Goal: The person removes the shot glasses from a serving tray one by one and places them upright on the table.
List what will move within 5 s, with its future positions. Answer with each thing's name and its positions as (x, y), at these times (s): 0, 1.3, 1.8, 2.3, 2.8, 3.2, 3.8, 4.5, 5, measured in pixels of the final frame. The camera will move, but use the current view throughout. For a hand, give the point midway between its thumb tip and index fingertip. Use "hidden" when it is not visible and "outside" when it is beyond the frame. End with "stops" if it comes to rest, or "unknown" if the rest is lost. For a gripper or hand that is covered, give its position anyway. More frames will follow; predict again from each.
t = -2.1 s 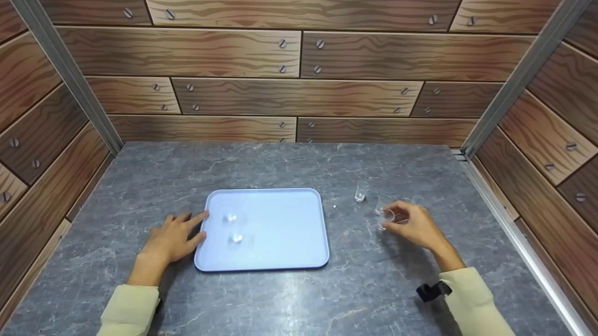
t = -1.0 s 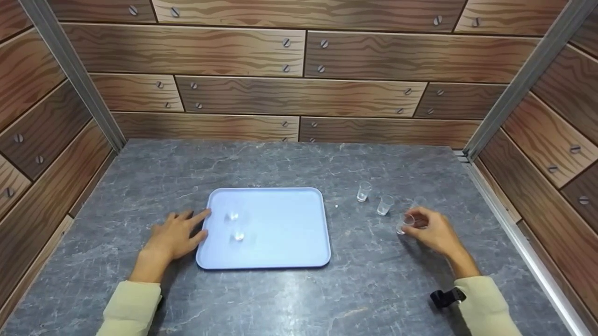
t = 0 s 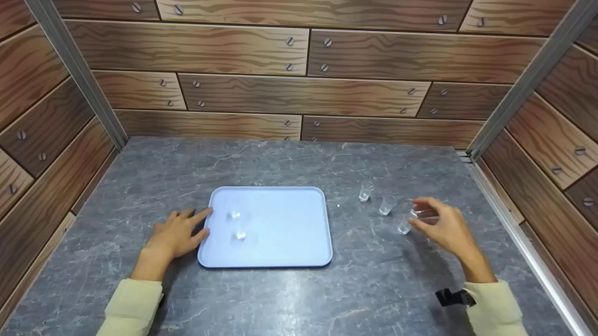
clear shot glass: (239, 231) (239, 231) (239, 231) (239, 231) (239, 231) (239, 231) (241, 229) (241, 227) (254, 221)

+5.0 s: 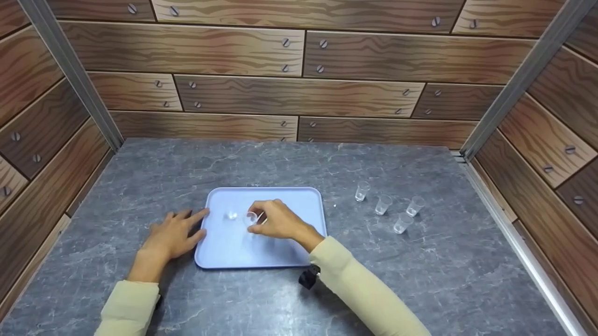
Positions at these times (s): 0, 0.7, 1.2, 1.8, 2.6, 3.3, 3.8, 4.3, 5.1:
clear shot glass: (251, 221) (284, 211) (306, 211) (331, 210) (343, 210) stops
right hand: (260, 227) (290, 219) (311, 218) (337, 215) (349, 213) (353, 212) (355, 208) (347, 198) (304, 205)

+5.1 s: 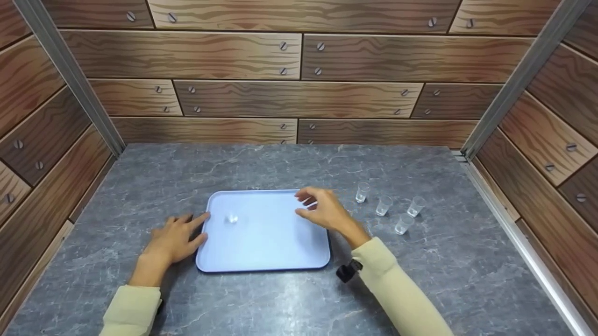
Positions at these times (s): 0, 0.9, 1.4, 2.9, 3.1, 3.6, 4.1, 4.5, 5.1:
clear shot glass: (232, 216) (232, 216) (232, 216) (234, 208) (237, 206) (251, 203) (268, 203) (292, 206) (326, 215)
right hand: (305, 208) (262, 213) (251, 212) (242, 214) (245, 213) (257, 211) (276, 210) (299, 213) (331, 220)

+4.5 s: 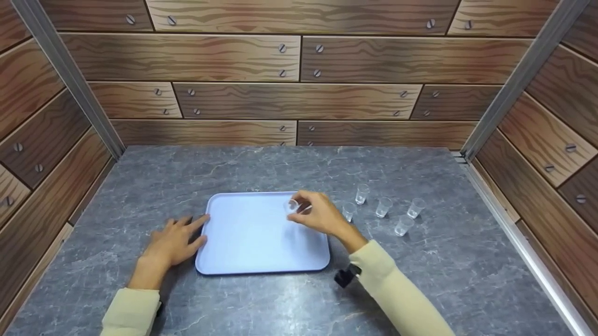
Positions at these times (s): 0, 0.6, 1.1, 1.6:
clear shot glass: (292, 208) (325, 217) (352, 221) (363, 223)
right hand: (298, 215) (330, 222) (356, 226) (367, 225)

